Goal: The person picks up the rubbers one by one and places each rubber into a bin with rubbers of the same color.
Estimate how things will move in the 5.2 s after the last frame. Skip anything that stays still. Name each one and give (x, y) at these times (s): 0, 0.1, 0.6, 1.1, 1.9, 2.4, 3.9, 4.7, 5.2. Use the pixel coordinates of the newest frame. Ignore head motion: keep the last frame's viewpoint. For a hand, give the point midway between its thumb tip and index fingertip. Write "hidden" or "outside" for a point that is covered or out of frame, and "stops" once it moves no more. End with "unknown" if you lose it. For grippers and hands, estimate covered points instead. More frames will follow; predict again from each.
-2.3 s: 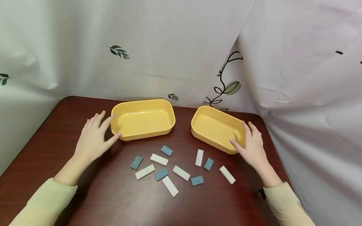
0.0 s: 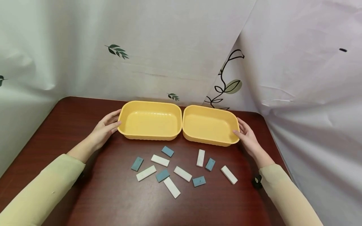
right hand: (235, 125) (233, 124) (230, 121) (232, 123) (230, 123) (230, 123) (243, 130) (232, 151) (227, 165)

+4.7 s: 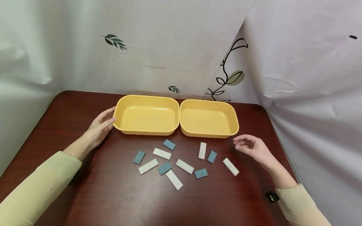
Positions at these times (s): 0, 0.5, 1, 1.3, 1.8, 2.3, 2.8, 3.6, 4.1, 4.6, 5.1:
white rectangular eraser: (231, 166) (231, 166) (231, 166) (231, 166) (231, 167) (231, 168) (223, 162) (194, 141) (179, 129) (162, 118) (151, 115)
right hand: (234, 145) (229, 158) (226, 164) (227, 165) (226, 166) (223, 165) (216, 159) (189, 137) (174, 123) (157, 110) (146, 108)

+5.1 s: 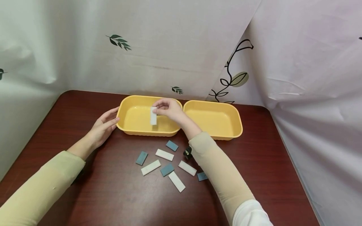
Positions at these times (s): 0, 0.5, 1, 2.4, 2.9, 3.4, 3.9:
white rectangular eraser: (154, 116) (144, 116) (137, 116) (131, 118) stops
right hand: (150, 109) (140, 109) (133, 110) (130, 113) (130, 117) (130, 116) (141, 112)

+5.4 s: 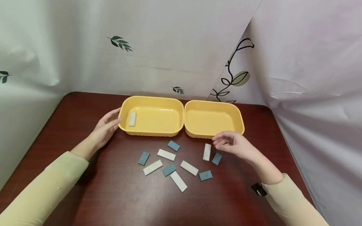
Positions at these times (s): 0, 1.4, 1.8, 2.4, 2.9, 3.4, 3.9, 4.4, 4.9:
white rectangular eraser: (207, 152) (207, 152) (207, 152) (207, 152) (206, 153) (201, 154) (190, 150) (180, 140) (169, 128)
right hand: (213, 145) (209, 151) (208, 152) (207, 153) (206, 150) (201, 150) (188, 145) (178, 134) (167, 122)

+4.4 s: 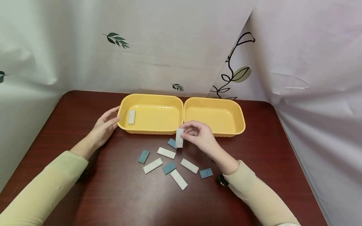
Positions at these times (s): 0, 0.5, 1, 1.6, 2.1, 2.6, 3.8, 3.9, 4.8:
white rectangular eraser: (180, 138) (168, 127) (162, 120) (152, 116) (148, 114) (145, 115) (142, 116) stops
right hand: (178, 132) (167, 120) (160, 113) (149, 109) (145, 108) (142, 109) (138, 110) stops

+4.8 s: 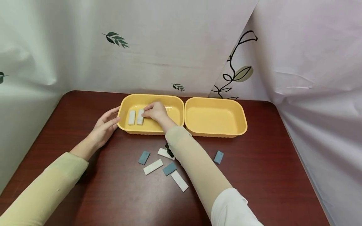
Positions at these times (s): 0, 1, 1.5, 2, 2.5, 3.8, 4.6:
right hand: (138, 113) (138, 115) (138, 115) (138, 115) (138, 115) (140, 117) (168, 139)

